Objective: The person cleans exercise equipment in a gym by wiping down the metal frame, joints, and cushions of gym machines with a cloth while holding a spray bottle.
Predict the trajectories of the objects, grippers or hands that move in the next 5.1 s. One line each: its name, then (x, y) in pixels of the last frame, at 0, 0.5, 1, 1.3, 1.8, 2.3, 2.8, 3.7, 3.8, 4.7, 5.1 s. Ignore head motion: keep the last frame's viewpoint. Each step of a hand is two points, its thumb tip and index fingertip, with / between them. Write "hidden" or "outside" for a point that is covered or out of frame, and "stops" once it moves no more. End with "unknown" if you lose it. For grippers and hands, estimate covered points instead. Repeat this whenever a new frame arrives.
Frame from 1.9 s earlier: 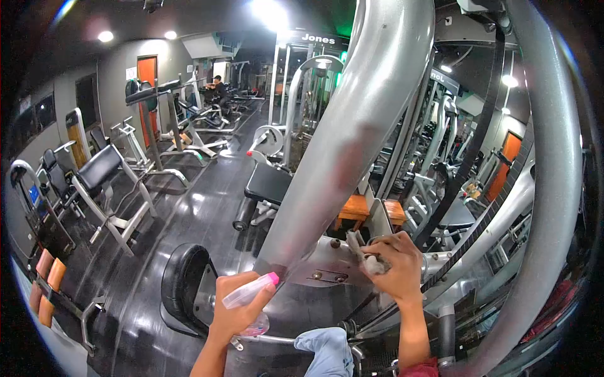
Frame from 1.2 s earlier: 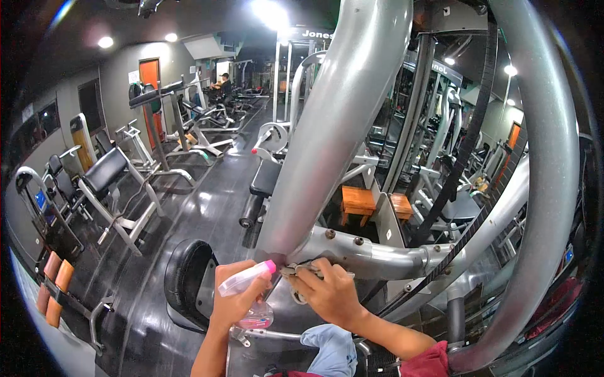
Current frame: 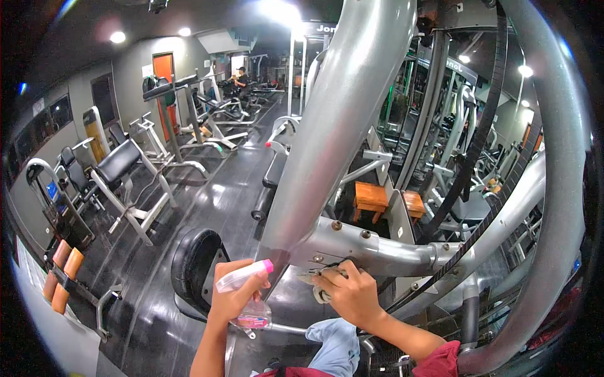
clear spray bottle with pink nozzle: (248, 297) (257, 301) (259, 299) (258, 298) (257, 297) (247, 295) (266, 292) (288, 285) stops
gray-beige cleaning cloth: (322, 284) (360, 259) (365, 264) (361, 268) (328, 285) (318, 278) (353, 283) (368, 275) (369, 278) (379, 274) (382, 279)
left hand: (264, 270)/(266, 281) (274, 274)/(275, 285) (277, 274)/(277, 286) (274, 273)/(275, 285) (271, 275)/(273, 287) (260, 275)/(264, 284) (281, 279)/(281, 286) (313, 281)/(307, 280) (313, 280)/(308, 280) (310, 278)/(302, 282) (310, 278)/(301, 282)
right hand: (329, 287)/(318, 277) (363, 256)/(361, 244) (367, 266)/(368, 258) (368, 271)/(365, 261) (338, 290)/(325, 281) (310, 289)/(302, 281) (352, 285)/(347, 287) (363, 272)/(367, 275) (355, 279)/(362, 283) (367, 274)/(375, 273) (378, 271)/(383, 270)

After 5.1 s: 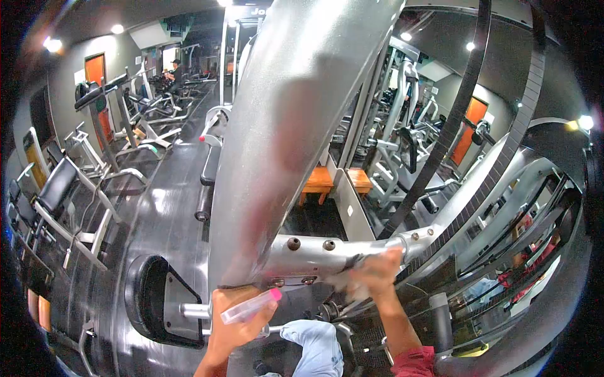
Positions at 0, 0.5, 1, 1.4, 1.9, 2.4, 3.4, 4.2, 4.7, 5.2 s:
clear spray bottle with pink nozzle: (249, 312) (252, 313) (253, 313) (252, 313) (254, 313) (244, 318) (187, 350) (208, 350) (206, 354) (201, 358)
gray-beige cleaning cloth: (351, 281) (348, 284) (344, 284) (301, 314) (322, 304) (308, 301) (253, 311) (246, 332) stops
left hand: (273, 301)/(264, 307) (275, 302)/(267, 304) (276, 302)/(268, 303) (275, 301)/(268, 302) (277, 300)/(267, 304) (263, 311)/(259, 311) (186, 335)/(193, 338) (210, 333)/(215, 339) (207, 338)/(212, 342) (202, 342)/(208, 347)
right hand: (345, 273)/(351, 272) (338, 286)/(343, 281) (332, 287)/(339, 285) (307, 306)/(303, 298) (347, 265)/(324, 267) (335, 266)/(311, 267) (252, 290)/(250, 287) (242, 302)/(239, 303) stops

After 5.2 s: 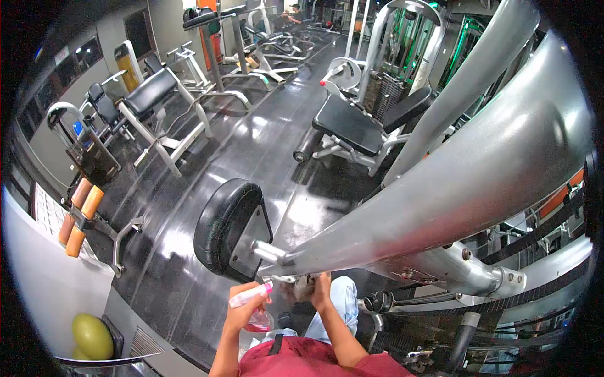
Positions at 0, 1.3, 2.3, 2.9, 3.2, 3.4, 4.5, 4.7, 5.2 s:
clear spray bottle with pink nozzle: (254, 307) (244, 316) (166, 303) (125, 277) (117, 256) (115, 230) (142, 148) (150, 139) (164, 124)
gray-beige cleaning cloth: (302, 288) (295, 306) (221, 291) (179, 255) (169, 230) (171, 213) (182, 159) (186, 149) (200, 127)
left hand: (265, 291)/(267, 298) (252, 296)/(255, 301) (167, 286)/(172, 291) (125, 264)/(130, 267) (117, 244)/(122, 248) (118, 220)/(122, 224) (149, 141)/(150, 144) (158, 132)/(158, 136) (171, 118)/(172, 120)
right hand: (319, 259)/(313, 256) (305, 282)/(289, 284) (224, 291)/(215, 279) (181, 250)/(175, 246) (173, 220)/(167, 219) (172, 207)/(174, 199) (184, 154)/(188, 149) (189, 142)/(192, 140) (202, 122)/(206, 118)

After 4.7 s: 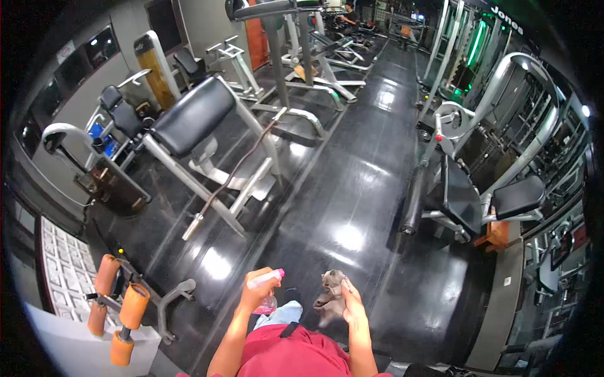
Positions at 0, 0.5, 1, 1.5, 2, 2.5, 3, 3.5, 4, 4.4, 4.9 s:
clear spray bottle with pink nozzle: (264, 291) (274, 240) (320, 213) (380, 230) (438, 265) (472, 248) (491, 212) (470, 176) (442, 165) stops
gray-beige cleaning cloth: (331, 295) (344, 247) (377, 196) (398, 192) (450, 229) (485, 221) (497, 211) (487, 201) (455, 179) stops
left hand: (278, 277)/(278, 282) (287, 228)/(288, 231) (324, 201)/(325, 203) (378, 216)/(380, 218) (435, 252)/(436, 253) (469, 234)/(469, 238) (489, 198)/(488, 205) (472, 168)/(470, 176) (446, 156)/(443, 162) stops
right hand: (337, 284)/(335, 271) (346, 237)/(347, 225) (378, 181)/(370, 180) (396, 189)/(387, 179) (449, 224)/(441, 215) (484, 217)/(479, 207) (498, 202)/(491, 200) (485, 192)/(481, 192) (454, 171)/(449, 173) stops

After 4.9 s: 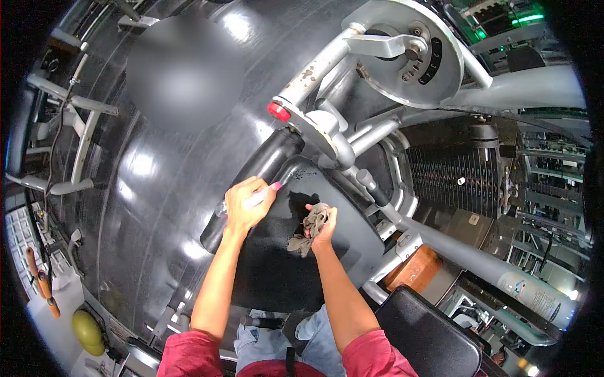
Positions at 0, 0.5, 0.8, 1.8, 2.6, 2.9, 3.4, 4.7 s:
clear spray bottle with pink nozzle: (245, 203) (235, 224) stops
gray-beige cleaning cloth: (310, 229) (310, 228) (310, 229) (325, 186) (326, 175) (315, 164) (291, 175) (285, 162)
left hand: (274, 185)/(263, 192) (250, 212)/(242, 207) (249, 213)/(240, 205) (250, 217)/(239, 207) stops
right hand: (330, 204)/(311, 204) (329, 205)/(313, 205) (328, 207)/(313, 207) (322, 183)/(328, 172) (330, 167)/(333, 162) (307, 154)/(322, 152) (257, 186)/(261, 176) (281, 174)/(283, 155)

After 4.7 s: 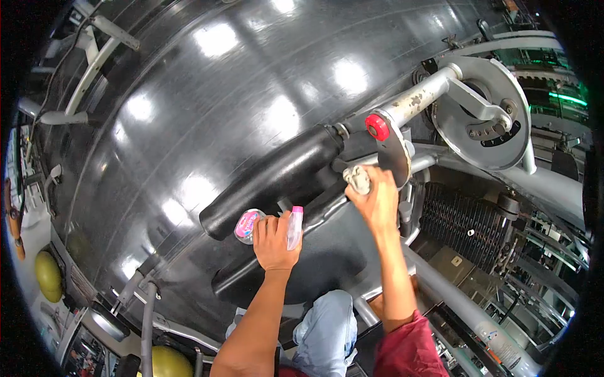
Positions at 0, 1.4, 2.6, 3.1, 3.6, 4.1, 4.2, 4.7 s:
clear spray bottle with pink nozzle: (271, 226) (273, 226) (227, 262) stops
gray-beige cleaning cloth: (358, 179) (328, 243) (322, 245) (330, 236) (322, 210) (305, 201) (287, 213) (287, 210)
left hand: (296, 227)/(287, 211) (295, 225)/(286, 209) (248, 259)/(245, 247) (244, 257)/(234, 246) stops
right hand: (349, 189)/(358, 170) (323, 246)/(331, 230) (316, 245)/(326, 230) (322, 238)/(327, 222) (315, 218)/(320, 200) (301, 211)/(306, 189) (287, 222)/(291, 201) (281, 217)/(296, 199)

